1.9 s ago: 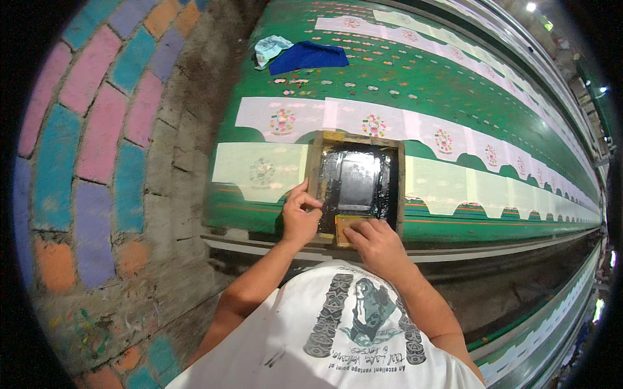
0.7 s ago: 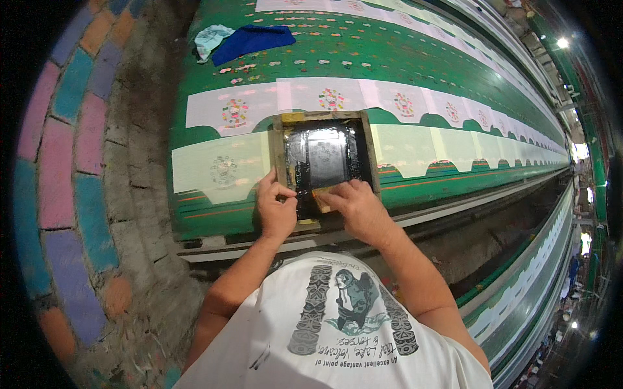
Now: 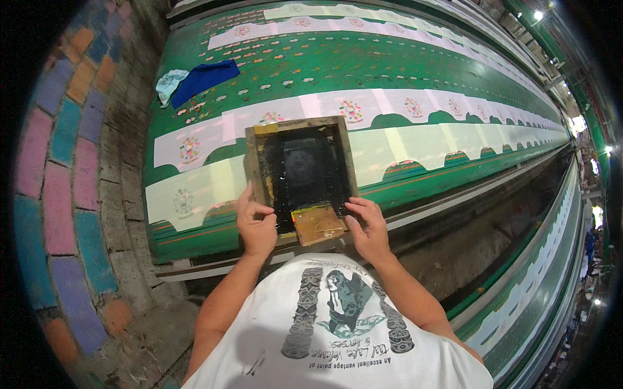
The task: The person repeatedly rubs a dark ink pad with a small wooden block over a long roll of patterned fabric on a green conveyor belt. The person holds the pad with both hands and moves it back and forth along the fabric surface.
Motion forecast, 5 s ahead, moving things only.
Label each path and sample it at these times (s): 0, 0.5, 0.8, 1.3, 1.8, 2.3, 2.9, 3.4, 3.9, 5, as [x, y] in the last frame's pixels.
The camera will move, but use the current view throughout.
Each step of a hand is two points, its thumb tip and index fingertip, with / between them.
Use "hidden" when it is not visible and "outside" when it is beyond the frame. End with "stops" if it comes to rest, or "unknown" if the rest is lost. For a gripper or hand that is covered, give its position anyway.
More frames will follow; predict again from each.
wooden screen-printing frame with black ink: [303, 177] [361, 165] [360, 166] [361, 167] [360, 169] [361, 169] [409, 155] [431, 151] [427, 153] [427, 155]
small wooden squeegee block: [317, 225] [373, 207] [377, 204] [364, 146] [363, 167] [372, 206] [420, 195] [444, 184] [438, 164] [441, 185]
left hand: [269, 212]/[268, 213] [327, 198]/[327, 198] [329, 196]/[330, 195] [330, 196]/[328, 181] [333, 192]/[328, 173] [331, 199]/[330, 179] [383, 187]/[387, 181] [404, 180]/[406, 177] [405, 177]/[403, 161] [406, 174]/[403, 158]
right hand: [349, 219]/[348, 204] [395, 213]/[393, 200] [384, 217]/[372, 204] [375, 150]/[360, 148] [378, 172]/[356, 164] [381, 220]/[371, 205] [439, 189]/[440, 176] [453, 193]/[452, 180] [446, 165]/[437, 162] [448, 194]/[441, 183]

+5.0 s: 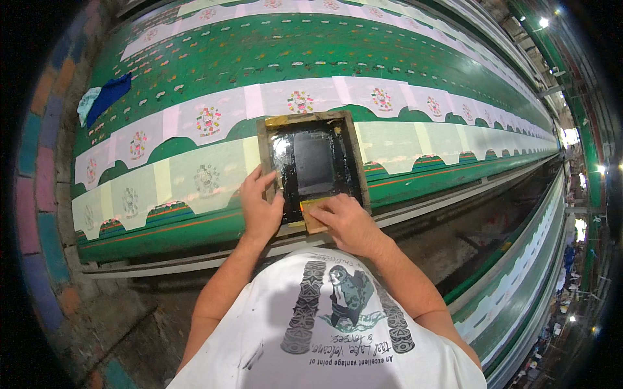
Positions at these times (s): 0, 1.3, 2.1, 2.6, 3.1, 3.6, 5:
wooden screen-printing frame with black ink: [313, 169] [393, 155] [399, 154] [396, 155] [418, 152] [450, 150] [445, 151]
small wooden squeegee block: [318, 214] [409, 192] [398, 151] [406, 193] [424, 190] [454, 181] [453, 163]
left hand: [277, 193]/[273, 174] [364, 181]/[366, 172] [372, 173]/[370, 157] [368, 180]/[365, 159] [390, 179]/[394, 168] [424, 170]/[428, 163] [426, 168]/[427, 161]
right hand: [330, 226]/[316, 212] [420, 200]/[410, 191] [411, 159]/[397, 149] [413, 208]/[405, 193] [444, 191]/[445, 179] [466, 191]/[467, 180] [461, 169]/[453, 162]

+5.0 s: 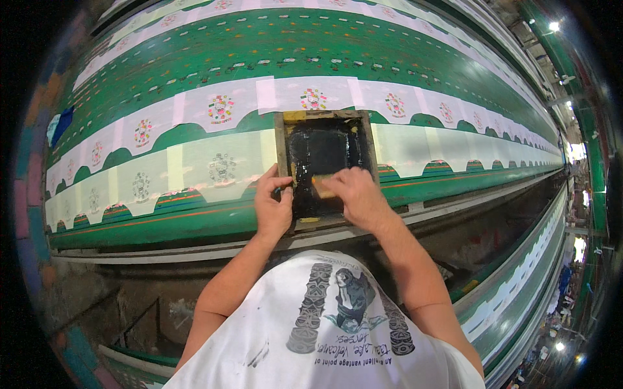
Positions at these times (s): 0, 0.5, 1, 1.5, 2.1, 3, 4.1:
wooden screen-printing frame with black ink: [326, 166] [326, 165] [397, 161] [400, 160] [404, 159] [404, 162] [441, 156]
small wooden squeegee block: [329, 186] [334, 211] [404, 201] [415, 196] [403, 175] [407, 152] [444, 193]
left hand: [290, 190]/[289, 181] [290, 197]/[291, 184] [364, 187]/[368, 179] [371, 184]/[372, 177] [370, 176]/[367, 161] [371, 179]/[372, 160] [415, 179]/[419, 169]
right hand: [345, 194]/[327, 183] [351, 222]/[350, 204] [427, 197]/[429, 185] [418, 210]/[414, 197] [416, 182]/[404, 174] [417, 159]/[404, 150] [461, 193]/[461, 182]

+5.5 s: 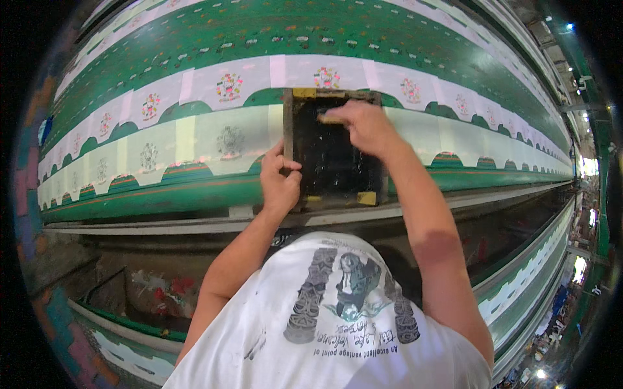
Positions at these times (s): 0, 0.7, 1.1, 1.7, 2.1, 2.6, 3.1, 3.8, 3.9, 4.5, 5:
wooden screen-printing frame with black ink: [335, 147] [340, 144] [408, 148] [419, 146] stops
small wooden squeegee block: [335, 118] [341, 194] [410, 188] [422, 182] [422, 142] [413, 135] [421, 184] stops
left hand: [296, 174]/[297, 169] [296, 172]/[298, 168] [371, 167]/[375, 163] [381, 161]/[382, 158] [379, 161]/[380, 157] [375, 156]/[377, 152] [365, 172]/[363, 165] [261, 264]/[256, 264] [268, 271]/[264, 272] [242, 286]/[238, 286] [255, 290]/[252, 290]
right hand: [349, 126]/[330, 118] [359, 207]/[363, 185] [435, 192]/[442, 176] [427, 195]/[423, 183] [433, 149]/[419, 145] [423, 143]/[410, 134] [425, 196]/[420, 182] [398, 161]/[391, 138] [399, 140]/[394, 115] [327, 149]/[311, 125] [331, 132]/[314, 110]

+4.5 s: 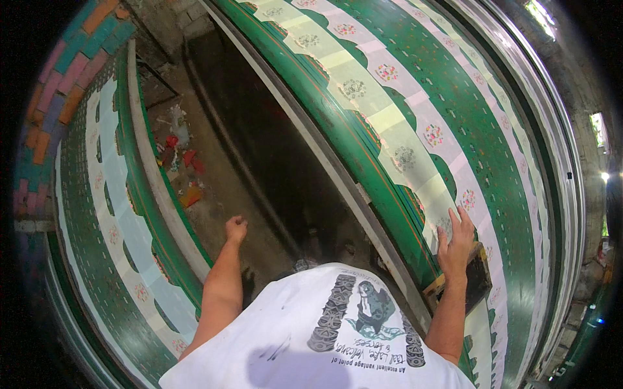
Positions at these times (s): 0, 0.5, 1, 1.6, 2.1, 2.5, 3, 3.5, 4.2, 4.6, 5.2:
wooden screen-printing frame with black ink: [461, 283] [461, 283] [461, 283] [461, 283] [461, 283] [461, 283] [458, 289] [457, 287] [470, 322] [465, 318] [463, 320]
small wooden squeegee block: [441, 310] [441, 310] [441, 310] [441, 310] [441, 310] [441, 310] [439, 311] [435, 307] [454, 338] [454, 339] [484, 303]
left hand: [248, 221]/[244, 217] [252, 235]/[248, 232] [269, 137]/[268, 124] [419, 166]/[431, 167] [431, 284]/[428, 283] [413, 341]/[419, 339] [443, 274]/[453, 269] [435, 279]/[447, 277] [451, 316]/[456, 317] [448, 316]/[452, 316] [452, 313]/[456, 311]
right hand: [442, 231]/[453, 211] [452, 226]/[462, 207] [474, 224]/[487, 209] [448, 292]/[464, 284] [432, 347]/[443, 344] [423, 338]/[442, 326] [436, 328]/[441, 325] [435, 325]/[443, 316] [455, 352]/[462, 346] [456, 351]/[462, 344] [487, 317]/[489, 309]

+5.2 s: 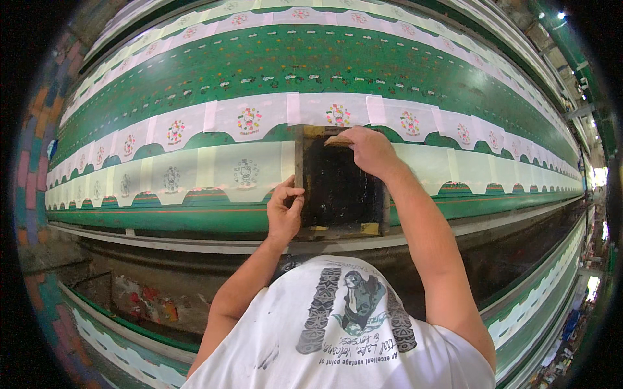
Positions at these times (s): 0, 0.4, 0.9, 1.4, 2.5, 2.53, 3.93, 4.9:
wooden screen-printing frame with black ink: [342, 181] [340, 181] [340, 181] [390, 175] [417, 182] [417, 181] [436, 176] [465, 178]
small wooden squeegee block: [340, 140] [338, 185] [337, 222] [385, 218] [415, 167] [415, 161] [429, 215] [465, 208]
left hand: [301, 198]/[301, 192] [302, 197]/[301, 192] [304, 203]/[306, 191] [356, 199]/[359, 193] [388, 195]/[389, 188] [388, 195]/[389, 188] [413, 197]/[418, 193] [448, 196]/[452, 192]
right hand: [353, 147]/[341, 140] [354, 193]/[339, 182] [347, 242]/[344, 225] [422, 220]/[426, 207] [437, 175]/[428, 170] [436, 169]/[427, 163] [465, 213]/[466, 203] [484, 216]/[480, 207]

